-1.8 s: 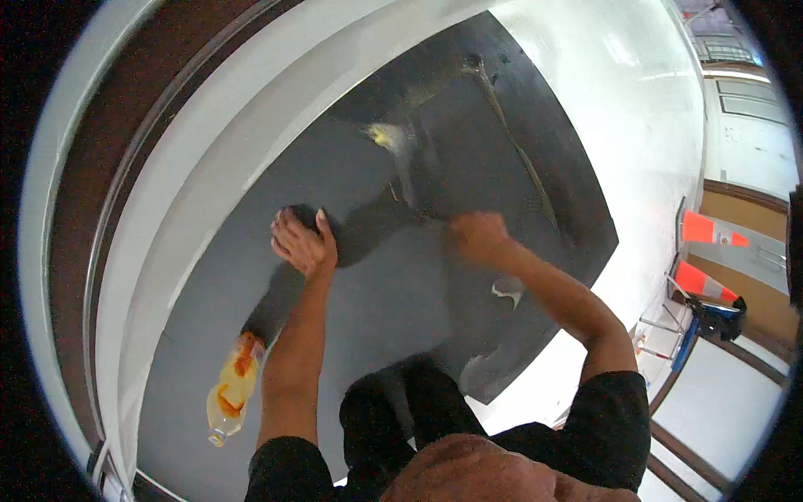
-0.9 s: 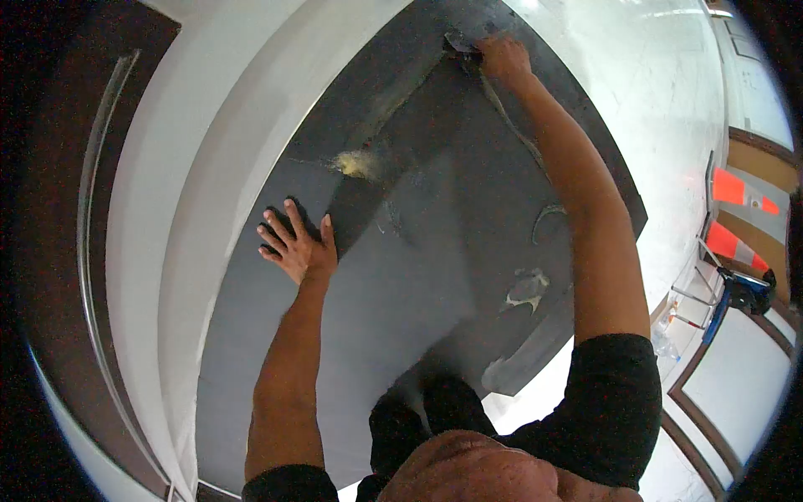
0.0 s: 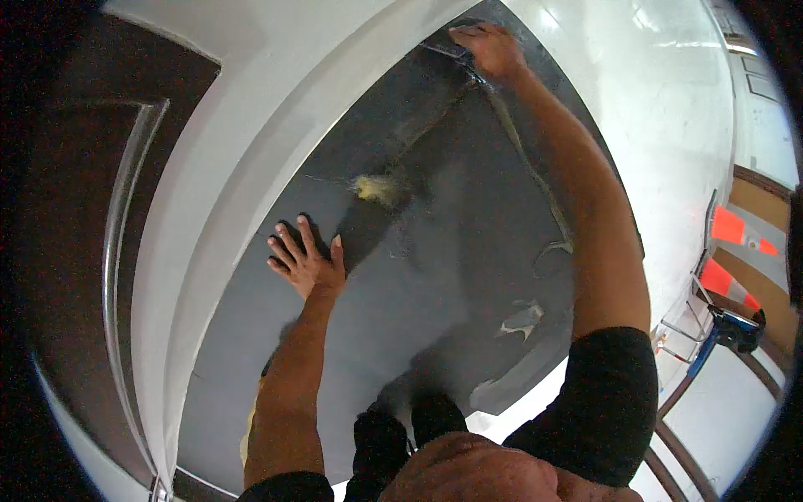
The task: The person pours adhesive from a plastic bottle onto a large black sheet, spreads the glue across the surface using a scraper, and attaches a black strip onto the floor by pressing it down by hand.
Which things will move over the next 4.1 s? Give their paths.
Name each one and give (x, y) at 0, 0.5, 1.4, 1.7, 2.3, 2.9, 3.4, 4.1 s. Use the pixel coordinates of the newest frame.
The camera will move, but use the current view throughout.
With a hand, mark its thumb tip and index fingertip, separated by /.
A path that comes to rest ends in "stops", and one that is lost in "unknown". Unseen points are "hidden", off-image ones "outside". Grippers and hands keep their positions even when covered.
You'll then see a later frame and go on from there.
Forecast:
wood-patterned scraper: (449, 43) (403, 83) (438, 72) (363, 161) (474, 67) (457, 92) (313, 176) (230, 292)
right hand: (479, 50)/(454, 33) (431, 89)/(403, 68) (467, 86)/(446, 70) (396, 166)/(381, 155) (482, 70)/(480, 58) (454, 100)/(461, 85) (317, 192)/(318, 162) (243, 308)/(242, 289)

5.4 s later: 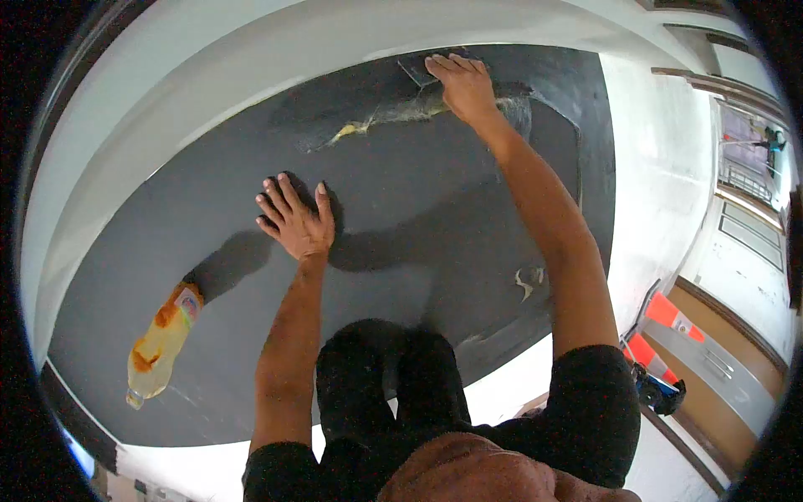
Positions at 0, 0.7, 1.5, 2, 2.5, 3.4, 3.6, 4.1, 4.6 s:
wood-patterned scraper: (423, 69) (458, 65) (353, 84) (376, 105) (571, 130) (565, 115) (522, 93) (324, 109) (504, 146)
right hand: (447, 84)/(428, 59) (484, 84)/(463, 60) (376, 94)/(352, 74) (412, 110)/(389, 95) (567, 126)/(571, 127) (561, 113)/(567, 111) (514, 86)/(518, 81) (336, 133)/(327, 107) (520, 149)/(500, 136)

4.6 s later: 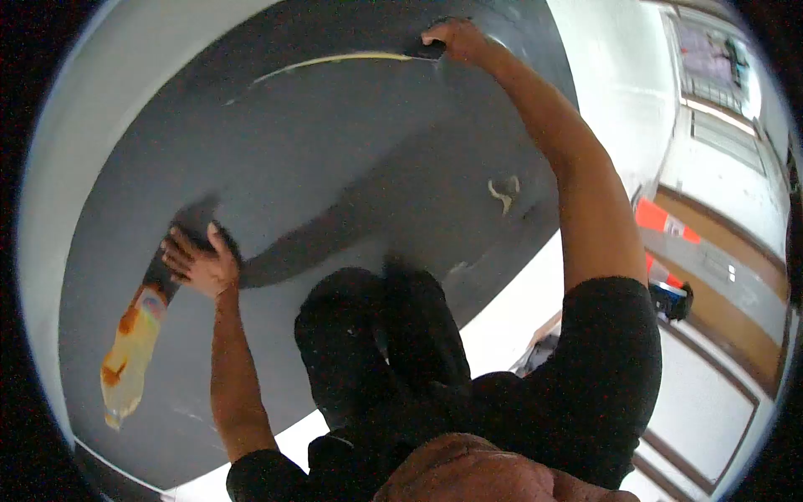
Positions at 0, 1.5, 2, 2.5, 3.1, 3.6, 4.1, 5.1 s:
wood-patterned scraper: (430, 46) (546, 198) (540, 129) (538, 173) (499, 44) (521, 143) (516, 234) (440, 50)
left hand: (212, 226)/(171, 228) (412, 136)/(394, 99) unknown
right hand: (449, 46)/(423, 38) (547, 202)/(545, 192) (546, 118)/(545, 115) (541, 176)/(536, 166) (508, 25)/(503, 24) (532, 150)/(520, 133) (513, 238)/(515, 226) (447, 43)/(442, 40)

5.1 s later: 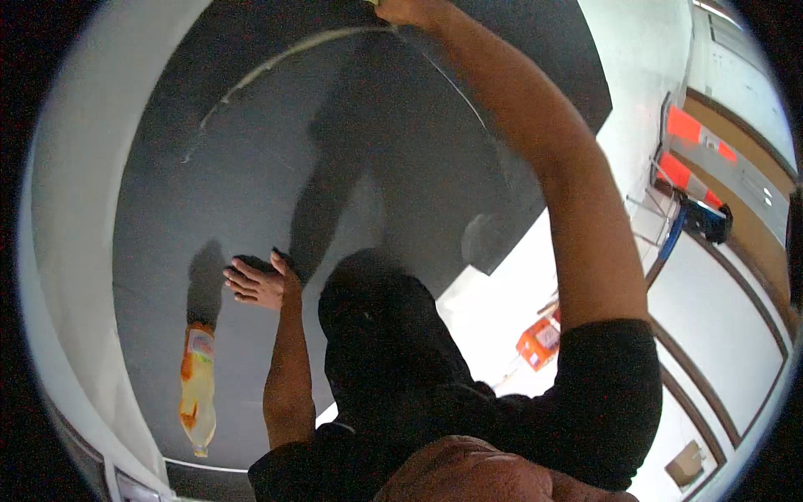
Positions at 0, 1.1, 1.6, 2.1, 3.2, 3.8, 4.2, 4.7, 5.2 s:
wood-patterned scraper: (379, 10) (497, 223) (430, 83) hidden (445, 208) (227, 119) (325, 160) (446, 262) (393, 203)
right hand: outside (494, 226)/(493, 219) (432, 70)/(441, 65) unknown

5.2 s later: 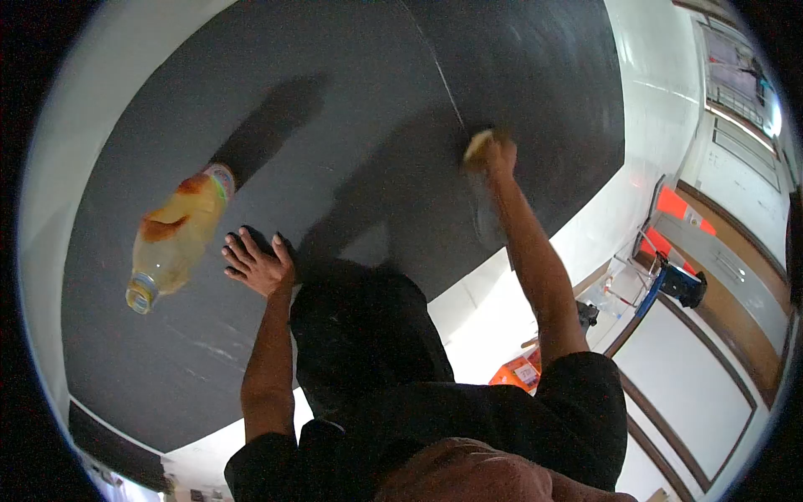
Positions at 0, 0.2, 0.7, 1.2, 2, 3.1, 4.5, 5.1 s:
wood-patterned scraper: (479, 149) (436, 68) (375, 12) (442, 175) (472, 232) (505, 287) (466, 335) (425, 433)
long black strip: (575, 195) (575, 195) (575, 195) (575, 195) (575, 195) (575, 195) (575, 195) (566, 222)
right hand: (489, 136)/(488, 138) (443, 48)/(450, 47) (383, 18)/(374, 8) (460, 186)/(444, 167) (487, 242)/(481, 229) (513, 283)/(524, 259) (480, 333)/(475, 324) (510, 257)/(526, 245)

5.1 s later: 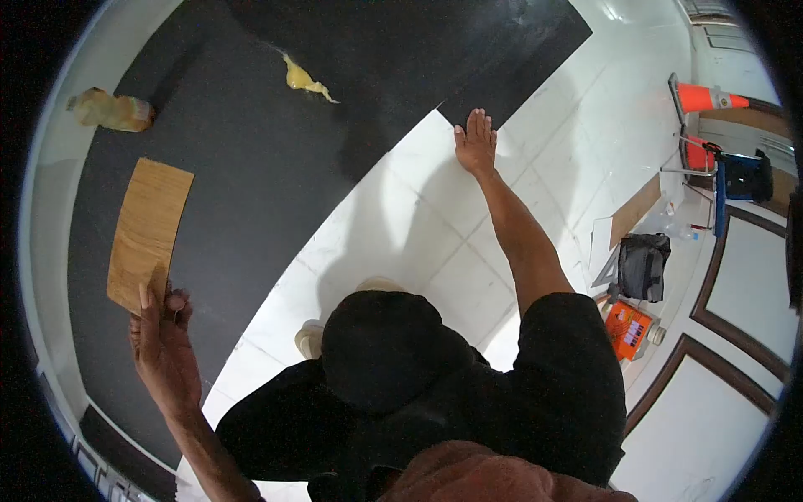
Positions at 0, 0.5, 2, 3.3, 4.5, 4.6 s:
wood-patterned scraper: (148, 235) (129, 249) (152, 396) (158, 367) (119, 290) (132, 294)
long black strip: (521, 70) (534, 99) (413, 191) (370, 230) (366, 236) (367, 237)
left hand: (140, 298)/(156, 282) (128, 314)/(137, 291) (137, 412)/(165, 385) (192, 432)/(175, 380) (142, 364)/(132, 312) (145, 363)/(136, 310)
right hand: (457, 127)/(476, 109) (476, 184)/(493, 164) (474, 188)/(490, 166) (421, 239)/(421, 214) (476, 150)/(494, 146) (477, 149)/(495, 145)

